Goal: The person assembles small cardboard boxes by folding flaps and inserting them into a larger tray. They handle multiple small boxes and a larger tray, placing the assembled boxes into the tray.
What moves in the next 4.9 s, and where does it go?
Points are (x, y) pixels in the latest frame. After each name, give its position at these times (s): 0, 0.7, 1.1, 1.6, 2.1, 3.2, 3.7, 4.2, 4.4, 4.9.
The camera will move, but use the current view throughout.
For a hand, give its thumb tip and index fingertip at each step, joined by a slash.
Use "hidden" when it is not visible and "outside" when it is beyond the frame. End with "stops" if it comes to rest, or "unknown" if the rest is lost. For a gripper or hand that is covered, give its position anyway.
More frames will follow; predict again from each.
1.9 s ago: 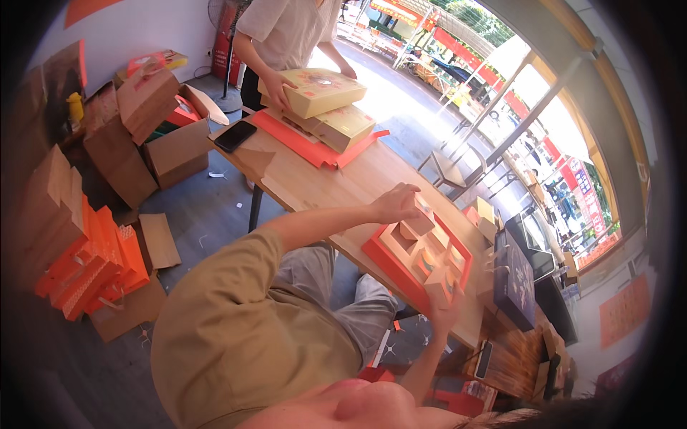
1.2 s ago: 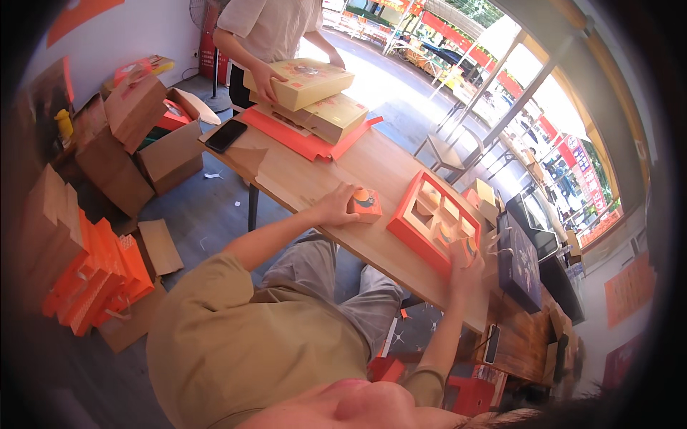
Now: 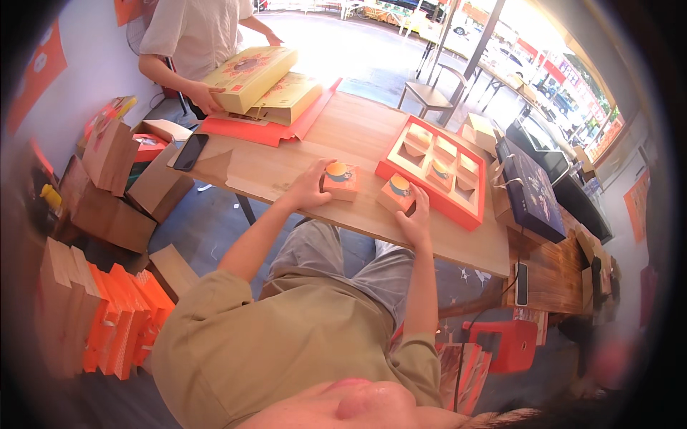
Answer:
beige six-slot cardboard insert tray: (438, 166) (438, 166) (440, 161) (443, 152) (456, 154) (443, 224) (448, 233) (447, 237) (446, 233) (456, 237)
small orange box with moon print: (340, 180) (339, 180) (339, 180) (339, 180) (339, 180) (349, 177) (363, 172) (368, 138) (398, 158) (401, 163)
small orange box with moon print: (397, 194) (387, 183) stops
small orange box with moon print: (439, 174) (439, 174) (443, 170) (457, 159) (476, 176) (455, 263) (458, 269) stops
small orange box with moon print: (468, 166) (468, 166) (468, 166) (484, 159) (501, 151) (495, 223) (497, 234) stops
small orange box with moon print: (445, 149) (445, 149) (445, 149) (460, 140) (476, 131) (470, 197) (474, 205) stops
small orange box with moon print: (419, 137) (419, 137) (419, 137) (430, 128) (445, 117) (445, 186) (449, 194) (446, 199) (447, 197) (441, 199)
left hand: (328, 192)/(334, 161) (333, 197)/(334, 161) (336, 200)/(339, 166) (338, 200)/(338, 168) (361, 214)/(375, 187) (345, 200)/(347, 169) (354, 186)/(355, 157) (371, 157)/(358, 127) (399, 176)/(392, 146) (397, 178)/(393, 150)
right hand: (401, 211)/(412, 183) (434, 179)/(464, 169) (432, 179)/(459, 174) (451, 160)/(463, 168) (467, 190)/(491, 178) (447, 274)/(476, 253) (450, 279)/(479, 261) (447, 282)/(475, 262) (448, 282)/(475, 262) (436, 285)/(469, 268)

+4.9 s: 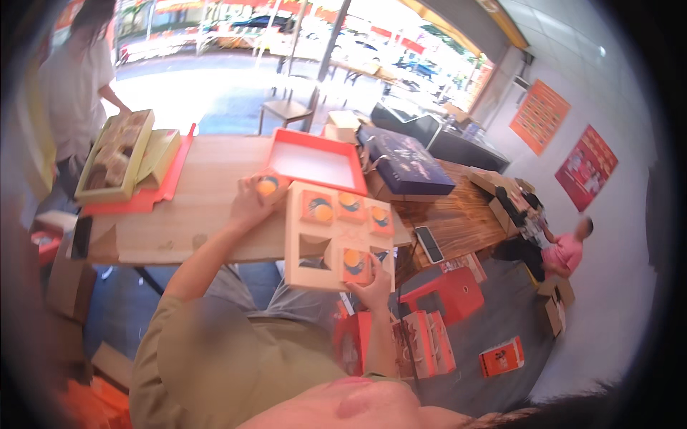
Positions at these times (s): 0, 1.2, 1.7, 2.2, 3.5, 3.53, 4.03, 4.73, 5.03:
beige six-slot cardboard insert tray: (339, 238) (347, 240) (343, 238) (347, 240) (307, 233) (304, 232) (304, 229) (307, 217) (302, 218)
small orange box with moon print: (269, 188) (282, 186) (276, 184) (280, 188) (193, 182) (194, 181) (204, 171) (215, 205) (215, 205)
small orange box with moon print: (234, 221) (234, 221) (255, 213) (266, 215) (198, 200) (199, 199) (193, 194) stops
small orange box with moon print: (356, 266) (367, 269) (366, 268) (366, 268) (328, 262) (325, 259) (316, 253) (313, 242) (314, 241)
small orange box with moon print: (380, 219) (390, 224) (387, 221) (388, 223) (350, 205) stops
small orange box with moon print: (350, 206) (358, 209) (356, 208) (357, 210) (313, 200) (311, 197) (310, 194) (315, 194) (315, 191)
small orange box with moon print: (318, 207) (327, 213) (325, 213) (326, 213) (277, 211) (274, 208) (274, 202) (281, 194) (281, 192)
left hand: (270, 202)/(259, 178) (286, 205)/(281, 175) (282, 199)/(270, 166) (292, 204)/(279, 166) (206, 194)/(184, 173) (206, 194)/(186, 173) (210, 181)/(198, 169) (276, 231)/(267, 202) (255, 234)/(245, 212)
right hand: (345, 286)/(370, 258) (362, 286)/(380, 257) (361, 285)/(379, 256) (361, 284)/(379, 255) (326, 283)/(345, 247) (324, 282)/(343, 245) (313, 273)/(334, 239) (311, 260)/(334, 232) (312, 261)/(330, 232)

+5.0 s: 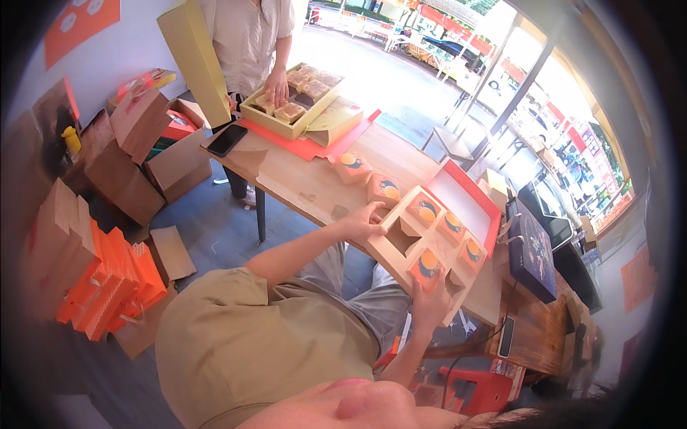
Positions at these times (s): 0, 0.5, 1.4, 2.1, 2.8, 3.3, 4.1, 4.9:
beige six-slot cardboard insert tray: (428, 242) (421, 211) (409, 207) (413, 204) (414, 204) (405, 244) (412, 241) (401, 247)
small orange box with moon print: (427, 267) (412, 243) (408, 238) (408, 234) (399, 219) stops
small orange box with moon print: (471, 253) (452, 205) (433, 200) (460, 196) (473, 196) (458, 248) (458, 250) (452, 248)
small orange box with moon print: (451, 226) (438, 184) (426, 180) (435, 175) (436, 170) (431, 218) (440, 219) (430, 218)
small orange box with moon print: (424, 210) (406, 176) (402, 173) (401, 168) (393, 163) (395, 202) (406, 203) (383, 201)
left hand: (383, 232)/(383, 208) (375, 218)/(376, 192) (372, 216)/(367, 182) (367, 215)/(361, 183) (358, 216)/(356, 184) (354, 244)/(355, 216) (365, 243)/(365, 214) (336, 248)/(346, 213)
right hand: (413, 282)/(442, 269) (416, 256)/(437, 240) (414, 235)/(425, 235) (409, 238)/(431, 230) (461, 244)/(483, 239) (458, 248)/(464, 243) (448, 245)/(473, 241) (493, 268)/(491, 260)

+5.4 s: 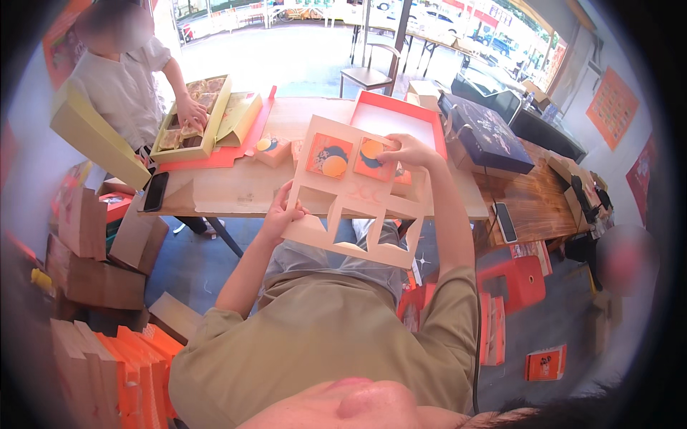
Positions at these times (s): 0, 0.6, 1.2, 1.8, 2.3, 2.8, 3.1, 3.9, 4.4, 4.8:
beige six-slot cardboard insert tray: (359, 193) (361, 187) (336, 171) (398, 203) (452, 208) (459, 201) (482, 201) (510, 200) (516, 203) (507, 200)
small orange box with moon print: (298, 152) (298, 152) (298, 152) (298, 152) (298, 152) (298, 152) (307, 148) (377, 161) (411, 169) (427, 172)
small orange box with moon print: (272, 151) (272, 151) (272, 151) (272, 151) (279, 147) (285, 152) (303, 154) (354, 159) (388, 169) (407, 169)
small orange box with moon print: (333, 172) (333, 172) (333, 172) (333, 172) (333, 172) (333, 172) (340, 171) (412, 188) (446, 190) hidden
small orange box with moon print: (403, 175) (403, 175) (403, 175) (403, 175) (403, 175) (403, 175) (403, 175) (438, 184) (450, 186) (458, 188)
small orange box with moon print: (376, 159) (360, 149) (360, 149) (360, 149) (360, 149) (360, 149) (360, 149) (378, 142) (380, 148) (380, 148)
small orange box with moon print: (328, 157) (338, 151) (329, 144) (329, 144) (329, 144) (329, 144) (331, 146) (405, 164) (440, 170) (444, 169)
left hand: (303, 214)/(298, 181) (311, 204)/(305, 174) (282, 203)/(277, 178) (303, 197)/(301, 175) (282, 159)/(273, 142) (300, 164)/(286, 129) (315, 171)/(308, 130) (390, 190)/(392, 152) (418, 189)/(427, 157) (414, 182)/(412, 150)
right hand: (380, 162)/(384, 145) (343, 148)/(354, 128) (396, 144)/(409, 120) (463, 226)/(465, 211) (503, 250)/(508, 237) (507, 250)/(510, 242) (517, 255)/(522, 246) (527, 263)/(540, 256) (530, 267)/(541, 260) (525, 268)/(533, 257)

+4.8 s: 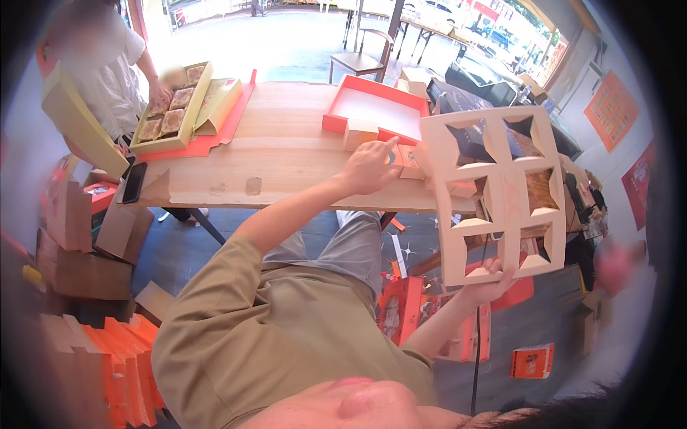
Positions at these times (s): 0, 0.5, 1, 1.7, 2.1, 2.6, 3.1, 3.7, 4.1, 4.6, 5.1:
beige six-slot cardboard insert tray: (495, 194) (304, 167) (263, 161) (268, 163) (270, 159) (262, 180) (267, 168) (261, 180) (259, 182) (259, 197) (261, 195)
left hand: (394, 172)/(392, 137) (211, 175)/(235, 169) (206, 180)/(204, 173) (211, 180)/(202, 168) (211, 174)/(204, 162) (205, 199)/(202, 187) (211, 187)/(208, 172) (206, 207)/(197, 190) (229, 173)/(218, 145) (232, 190)/(223, 163) (220, 191)/(208, 168)
right hand: (511, 269)/(521, 256) (376, 187)/(378, 176) (321, 150)/(329, 140) (322, 158)/(343, 141) (319, 158)/(330, 139) (310, 171)/(316, 149) (295, 160)/(301, 141) (284, 174)/(280, 157) (276, 184)/(277, 160) (274, 198)/(276, 166) (269, 199)/(271, 167)

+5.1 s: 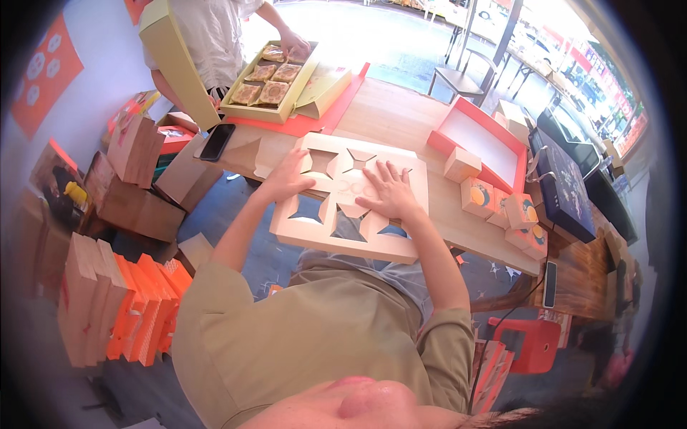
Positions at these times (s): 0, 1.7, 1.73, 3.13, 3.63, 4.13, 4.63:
beige six-slot cardboard insert tray: (350, 194) (362, 164) (361, 164) (365, 167) (367, 175) (368, 172) (359, 177)
left hand: (309, 177)/(302, 149) (321, 166)/(314, 144) (323, 167)/(314, 142) (352, 162)/(348, 133) (354, 168)/(354, 141) (338, 147)/(327, 128) (305, 137)/(303, 131)
right hand: (357, 201)/(366, 169) (369, 176)/(383, 152) (369, 176)/(382, 152) (375, 195)/(381, 174) unknown

